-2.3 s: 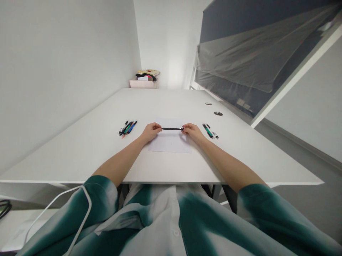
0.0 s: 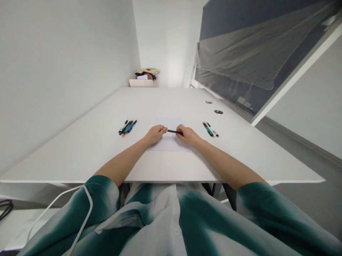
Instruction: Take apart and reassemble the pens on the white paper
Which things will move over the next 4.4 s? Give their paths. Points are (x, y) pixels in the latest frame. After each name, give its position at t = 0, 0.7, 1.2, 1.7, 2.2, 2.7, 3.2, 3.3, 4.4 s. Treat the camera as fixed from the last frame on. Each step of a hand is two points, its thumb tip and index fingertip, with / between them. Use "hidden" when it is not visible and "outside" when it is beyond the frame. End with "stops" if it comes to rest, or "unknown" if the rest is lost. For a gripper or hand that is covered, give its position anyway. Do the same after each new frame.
black pen (barrel): (176, 132) (177, 133) (177, 132) (177, 133) (178, 132) (185, 128) (177, 130) stops
left hand: (166, 129)/(165, 134) (166, 130)/(165, 135) (166, 132)/(167, 133) (167, 133)/(169, 131) (165, 132)/(166, 132) (158, 128)/(158, 129) (161, 129)/(160, 130) stops
right hand: (177, 135)/(175, 132) (176, 135)/(173, 134) (175, 134)/(172, 132) (176, 134)/(173, 133) (177, 135)/(175, 134) (187, 131)/(182, 128) (179, 132)/(175, 132) (179, 132)/(175, 133) (179, 133)/(177, 134)

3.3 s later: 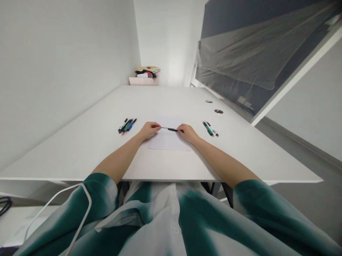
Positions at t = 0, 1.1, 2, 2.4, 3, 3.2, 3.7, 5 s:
thin ink refill: (166, 128) hidden (175, 131) stops
left hand: (162, 128)/(160, 129) (161, 129)/(162, 130) (162, 130)/(163, 131) (162, 131)/(163, 129) (151, 127)/(152, 125) stops
right hand: (179, 131)/(175, 132) (179, 131)/(177, 133) (175, 133)/(175, 134) (188, 125)/(186, 127) (190, 128)/(189, 127) stops

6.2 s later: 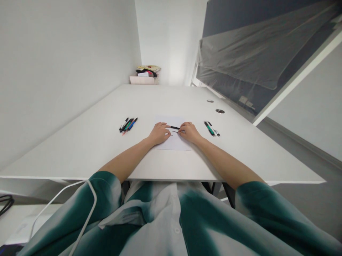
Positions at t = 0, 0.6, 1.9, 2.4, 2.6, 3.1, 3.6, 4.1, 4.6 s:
thin ink refill: (177, 132) (175, 134) (177, 131) (175, 132) (174, 132) (173, 132) (170, 132) (167, 130) (166, 130)
left hand: (169, 135)/(170, 137) (167, 133)/(169, 134) (163, 131)/(165, 132) (168, 132)/(169, 131) (168, 132)/(169, 131) (171, 134)/(172, 133) (172, 134)/(172, 135) (164, 131)/(164, 132) (162, 131)/(163, 132)

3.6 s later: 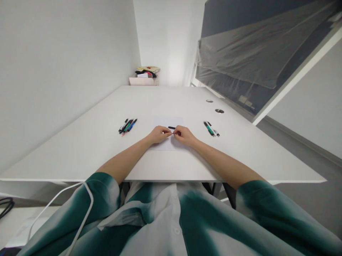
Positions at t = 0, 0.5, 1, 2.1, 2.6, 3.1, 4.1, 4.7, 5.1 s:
black pen (barrel): (174, 128) (178, 128) (179, 129) (182, 129) (180, 129) (176, 129) stops
thin ink refill: (169, 132) (166, 130) (165, 131) (162, 128) (164, 129) hidden hidden hidden hidden
left hand: (171, 134)/(172, 135) (163, 131)/(164, 132) (162, 131)/(163, 132) (159, 129)/(159, 130) (160, 130)/(161, 131) (166, 132)/(167, 130) (167, 133)/(165, 131) (166, 129)/(165, 134) (166, 132)/(166, 132)
right hand: (175, 136)/(174, 136) (181, 128)/(179, 128) (180, 130)/(178, 131) (184, 130)/(181, 130) (182, 130)/(179, 130) (178, 131)/(174, 130) (176, 131)/(174, 133) stops

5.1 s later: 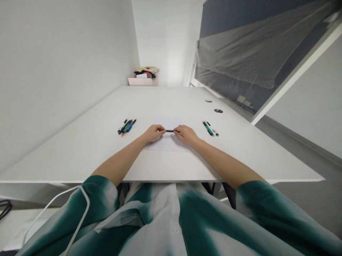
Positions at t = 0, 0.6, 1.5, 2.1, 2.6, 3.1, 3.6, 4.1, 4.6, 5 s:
black pen (barrel): (174, 132) (175, 132) (175, 132) (175, 131) (175, 132) (175, 132) (172, 127) (176, 125) (179, 124) (188, 125)
right hand: (174, 132)/(173, 133) (175, 134)/(174, 131) (174, 135)/(173, 131) (175, 133)/(173, 132) (175, 134)/(173, 132) (175, 134)/(173, 133) (181, 122)/(178, 125) (187, 118)/(177, 122) (180, 119)/(175, 124) (178, 124)/(177, 125)

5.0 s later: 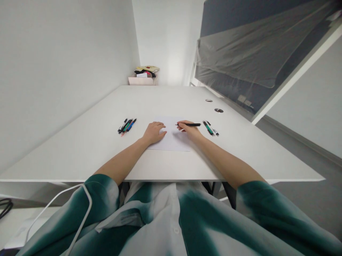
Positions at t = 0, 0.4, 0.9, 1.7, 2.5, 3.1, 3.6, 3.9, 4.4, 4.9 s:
black pen (barrel): (189, 124) (193, 124) (190, 125) (191, 124) (179, 124) (175, 127) (172, 134) (171, 137) (197, 126) (207, 129)
left hand: (166, 132)/(166, 128) (164, 135)/(163, 129) (164, 134)/(163, 129) (167, 133)/(167, 126) (167, 129)/(168, 129) (163, 129)/(165, 129) (162, 128)/(164, 128) (162, 128)/(165, 128) (161, 127)/(162, 119) (161, 127)/(162, 120)
right hand: (178, 124)/(177, 125) (183, 125)/(185, 127) (180, 128)/(182, 131) (179, 124)/(182, 127) (189, 117)/(180, 122) (183, 122)/(176, 127) (173, 136)/(177, 138) (172, 139)/(177, 141) (197, 127)/(200, 130) (207, 130)/(209, 133)

